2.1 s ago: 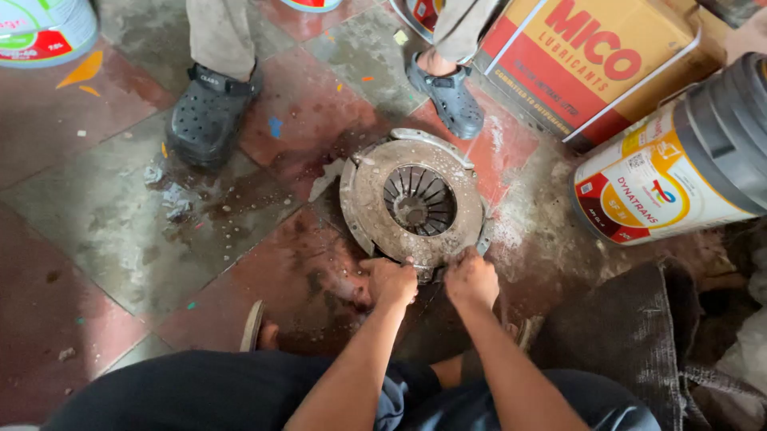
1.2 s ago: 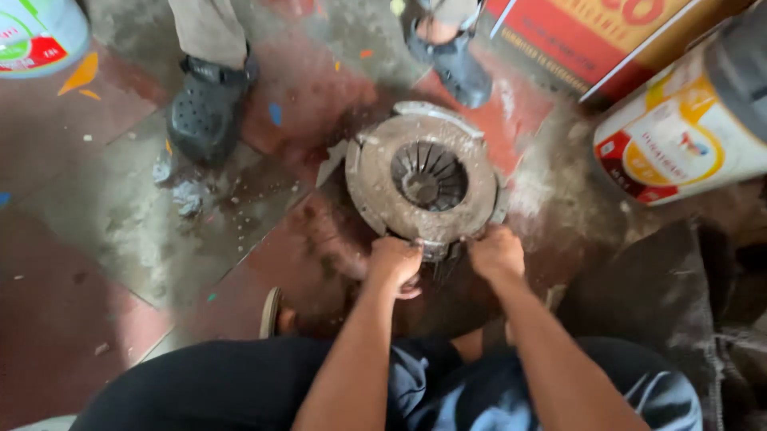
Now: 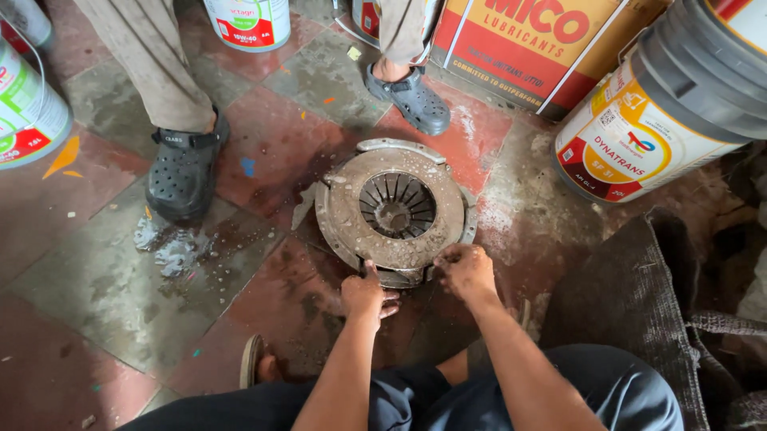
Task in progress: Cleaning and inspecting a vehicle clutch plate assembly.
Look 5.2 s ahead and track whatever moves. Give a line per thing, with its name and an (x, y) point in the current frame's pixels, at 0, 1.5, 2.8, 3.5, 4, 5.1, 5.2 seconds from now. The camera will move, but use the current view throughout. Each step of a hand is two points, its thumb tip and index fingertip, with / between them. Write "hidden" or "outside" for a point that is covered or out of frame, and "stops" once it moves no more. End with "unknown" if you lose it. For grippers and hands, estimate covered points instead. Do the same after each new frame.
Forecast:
small dark scrubbing piece: (445, 259) (437, 267) (460, 258) hidden hidden hidden hidden
left hand: (371, 262)/(377, 277) (407, 259)/(395, 270) (406, 264)/(385, 275) (398, 260)/(368, 280) (394, 261)/(366, 276) stops
right hand: (437, 260)/(439, 263) (435, 271)/(436, 262) (455, 260)/(458, 260) (464, 254)/(463, 256) (465, 256)/(462, 260) (472, 250)/(481, 253) (455, 261)/(462, 266)

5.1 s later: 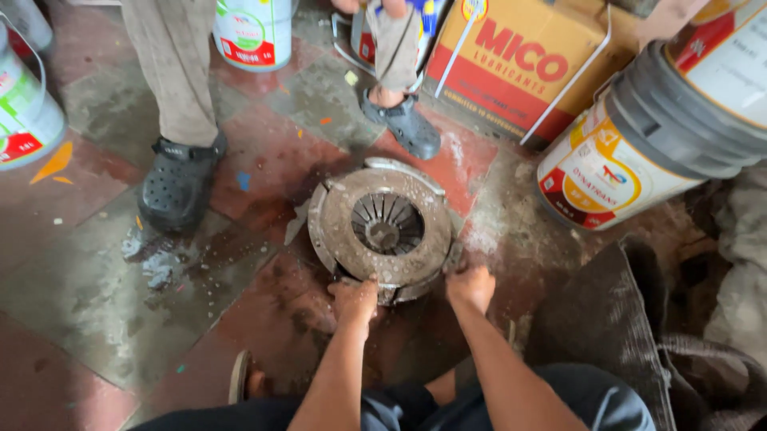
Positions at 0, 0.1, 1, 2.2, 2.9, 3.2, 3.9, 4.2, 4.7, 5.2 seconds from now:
round metal clutch pressure plate: (383, 227) (388, 226) (383, 225) (379, 214) (372, 220) stops
left hand: (375, 273)/(346, 284) (377, 272)/(347, 285) (374, 270)/(344, 284) (372, 271)/(376, 274) (376, 273)/(378, 276) (375, 274)/(372, 278) (373, 277)/(377, 278) (373, 277)/(366, 284) (372, 277)/(363, 281) (376, 275)/(379, 283)
right hand: (452, 267)/(460, 271) (436, 277)/(442, 283) (437, 266)/(447, 269) (416, 264)/(421, 263) (423, 265)/(426, 266) (421, 261)/(430, 266) (412, 267)/(416, 265) (405, 270)/(407, 265) (411, 282)/(411, 277) (450, 255)/(458, 257)

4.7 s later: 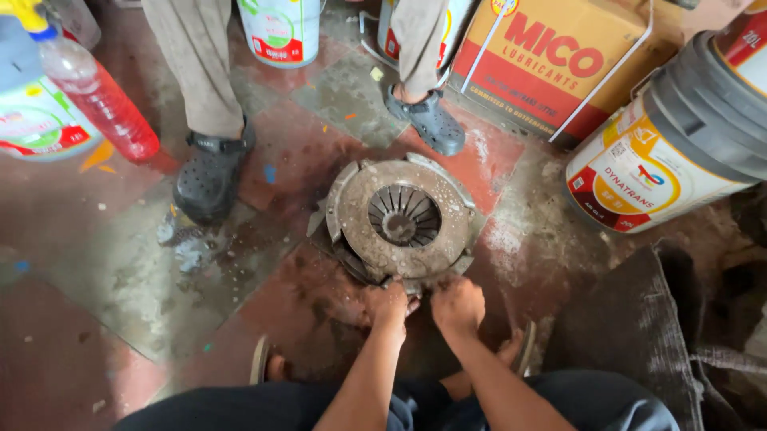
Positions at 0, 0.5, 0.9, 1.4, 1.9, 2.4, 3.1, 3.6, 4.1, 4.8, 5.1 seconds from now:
small dark scrubbing piece: hidden hidden hidden hidden hidden (496, 249) (466, 250) (442, 263) (393, 273) (412, 272) (433, 257)
left hand: (399, 277)/(389, 281) (402, 275)/(405, 283) (403, 277)/(397, 282) (405, 280)/(400, 283) (405, 277)/(409, 283) (393, 282)/(398, 284) (400, 290)/(406, 282) (365, 256)/(354, 268) (352, 267)/(349, 263) (344, 245)/(346, 261) (348, 244)/(345, 261)
right hand: (438, 284)/(437, 279) (477, 258)/(486, 260) (474, 249)/(483, 250) (453, 271)/(463, 273) (483, 246)/(493, 254) (492, 233)/(486, 230) (470, 256)/(464, 255) (439, 269)/(437, 266) (406, 269)/(404, 264) (408, 277)/(406, 270) (427, 258)/(422, 254)

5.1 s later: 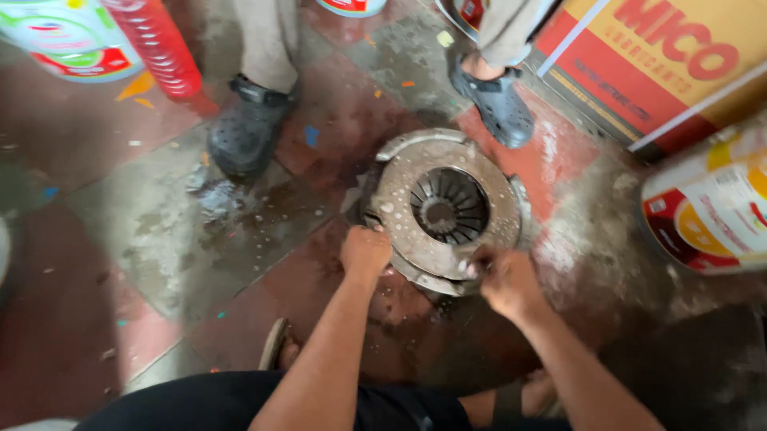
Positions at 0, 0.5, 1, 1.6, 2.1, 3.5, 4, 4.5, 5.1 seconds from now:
small dark scrubbing piece: (479, 266) (438, 267) (470, 270) (483, 293) (463, 298) hidden (461, 264) (409, 251) (392, 210)
left hand: (383, 230)/(376, 246) (374, 231)/(370, 238) (368, 222)/(359, 226) (377, 219)/(367, 229) (376, 216)/(367, 230) (373, 226)/(370, 227) (379, 223)/(372, 222) (357, 204)/(349, 212) (335, 185)/(341, 215)
right hand: (472, 265)/(467, 259) (434, 265)/(432, 267) (466, 265)/(464, 265) (488, 288)/(480, 282) (469, 286)/(465, 280) (415, 279)/(415, 275) (451, 254)/(450, 249) (397, 248)/(397, 247) (388, 207)/(390, 198)

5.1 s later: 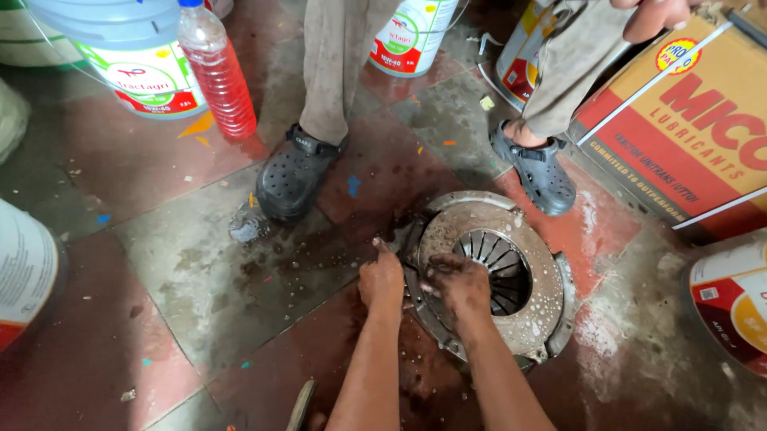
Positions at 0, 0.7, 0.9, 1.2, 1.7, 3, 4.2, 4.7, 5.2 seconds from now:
round metal clutch pressure plate: (487, 275) (481, 273) (472, 268) (476, 270) (476, 272) (479, 273) (485, 278) (487, 279) (486, 270)
small dark scrubbing piece: (434, 273) (461, 298) (461, 317) (440, 298) (464, 330) hidden (462, 335) (522, 340) hidden
left hand: (377, 240)/(376, 269) (400, 253)/(390, 268) (408, 262)/(391, 263) (402, 262)/(394, 262) (404, 267)/(389, 266) (401, 270)/(392, 274) (393, 267)/(387, 273) (416, 280)/(400, 275) (437, 300)/(414, 292)
right hand: (430, 270)/(432, 260) (450, 304)/(448, 290) (460, 318)/(449, 311) (434, 297)/(438, 292) (455, 323)/(449, 319) (438, 283)/(440, 290) (455, 336)/(461, 326) (520, 336)/(534, 341) (507, 365)/(506, 366)

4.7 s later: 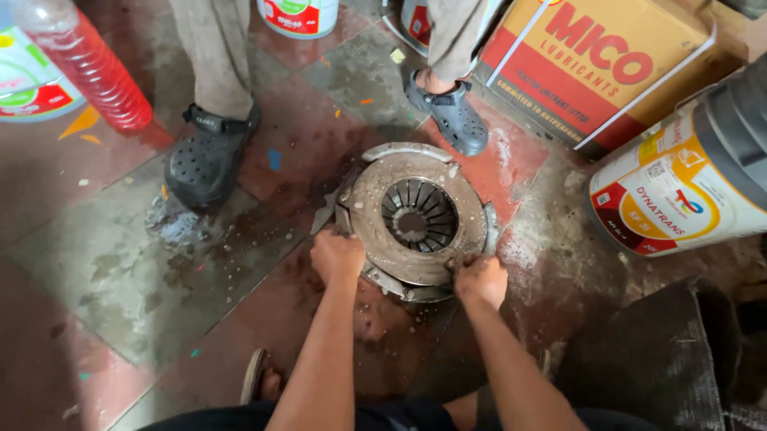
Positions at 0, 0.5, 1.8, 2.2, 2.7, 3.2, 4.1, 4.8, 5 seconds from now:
small dark scrubbing piece: (457, 266) hidden (422, 296) (405, 294) (402, 293) (398, 292) (415, 306) (431, 297) (416, 296)
left hand: (353, 235)/(338, 233) (373, 248)/(352, 246) (386, 263)/(378, 270) (386, 265)/(375, 268) (381, 267)/(376, 270) stops
right hand: (454, 263)/(467, 265) (446, 290)/(445, 291) (418, 296)/(422, 286) (405, 294)/(405, 282) (417, 305)/(421, 297) (403, 299)/(402, 283) (420, 296)/(420, 296) (428, 287)/(434, 295) (408, 288)/(411, 299)

